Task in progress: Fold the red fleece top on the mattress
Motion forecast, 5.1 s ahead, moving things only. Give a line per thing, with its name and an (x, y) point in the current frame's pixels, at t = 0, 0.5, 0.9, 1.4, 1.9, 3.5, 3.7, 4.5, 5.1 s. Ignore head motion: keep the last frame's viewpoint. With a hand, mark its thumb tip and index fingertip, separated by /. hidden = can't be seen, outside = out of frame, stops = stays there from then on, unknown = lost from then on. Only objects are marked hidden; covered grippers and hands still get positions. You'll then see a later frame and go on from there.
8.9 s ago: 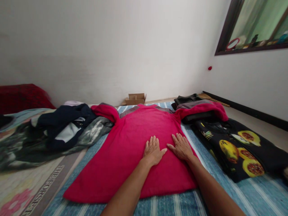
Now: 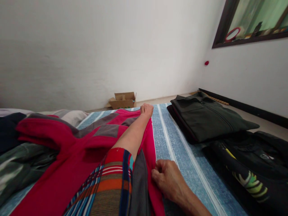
red fleece top with grey panels: (108, 154) (107, 152) (111, 152) (112, 151) (113, 153) (111, 158) stops
left hand: (154, 110)/(151, 108) (150, 113)/(151, 111) (149, 125)/(152, 127) (149, 121)/(152, 122) (148, 122)/(151, 124) (148, 125)/(149, 121) (147, 124)/(149, 122) (151, 122)/(152, 121) (154, 122)/(153, 121)

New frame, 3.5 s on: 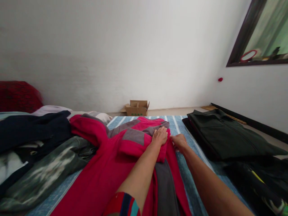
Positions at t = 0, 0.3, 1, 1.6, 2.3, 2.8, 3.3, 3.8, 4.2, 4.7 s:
red fleece top with grey panels: (130, 159) (130, 159) (129, 161) (130, 161) (130, 161) (132, 163) (129, 179) (121, 206) stops
left hand: (167, 132)/(167, 129) (166, 131)/(167, 130) (169, 130)/(170, 129) (172, 130)/(171, 129) (172, 132)/(172, 132) (174, 132)/(173, 133) (167, 169)/(171, 158) outside outside outside/(123, 215)

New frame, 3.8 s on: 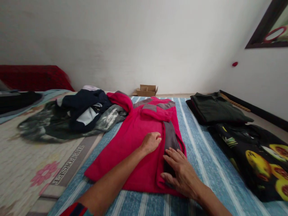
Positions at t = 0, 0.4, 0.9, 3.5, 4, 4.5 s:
red fleece top with grey panels: (144, 135) (144, 135) (144, 135) (138, 129) stops
left hand: (160, 138)/(161, 140) (160, 149)/(163, 145) (155, 148)/(145, 139) (161, 163)/(158, 157) stops
right hand: (163, 175)/(162, 157) (159, 180)/(160, 161) (160, 179)/(160, 161) unknown

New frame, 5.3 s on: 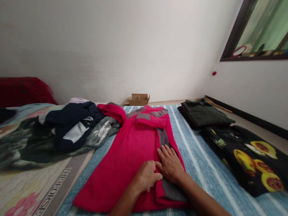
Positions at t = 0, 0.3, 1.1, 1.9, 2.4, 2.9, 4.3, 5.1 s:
red fleece top with grey panels: (137, 143) (139, 143) (140, 140) (145, 136) (144, 136) (140, 135) hidden (139, 136)
left hand: (159, 177)/(158, 176) (159, 184)/(156, 177) (160, 130)/(162, 126) (144, 88)/(141, 87) (170, 126)/(168, 123) (161, 141)/(161, 138) (166, 135)/(161, 128) (159, 129)/(156, 125)
right hand: (156, 161)/(157, 148) (157, 166)/(159, 153) (156, 168)/(158, 157) (155, 169)/(158, 157) (156, 168)/(158, 157) (162, 171)/(160, 164) unknown

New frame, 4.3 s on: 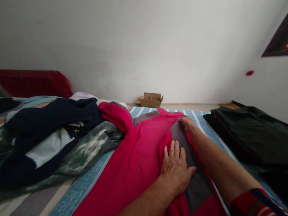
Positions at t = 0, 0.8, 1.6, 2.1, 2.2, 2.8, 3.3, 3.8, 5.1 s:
red fleece top with grey panels: hidden (148, 152) (149, 152) (149, 152) (149, 152) (149, 152) (148, 153) (149, 152) (146, 177)
left hand: (197, 167)/(184, 148) (183, 153)/(176, 143) unknown

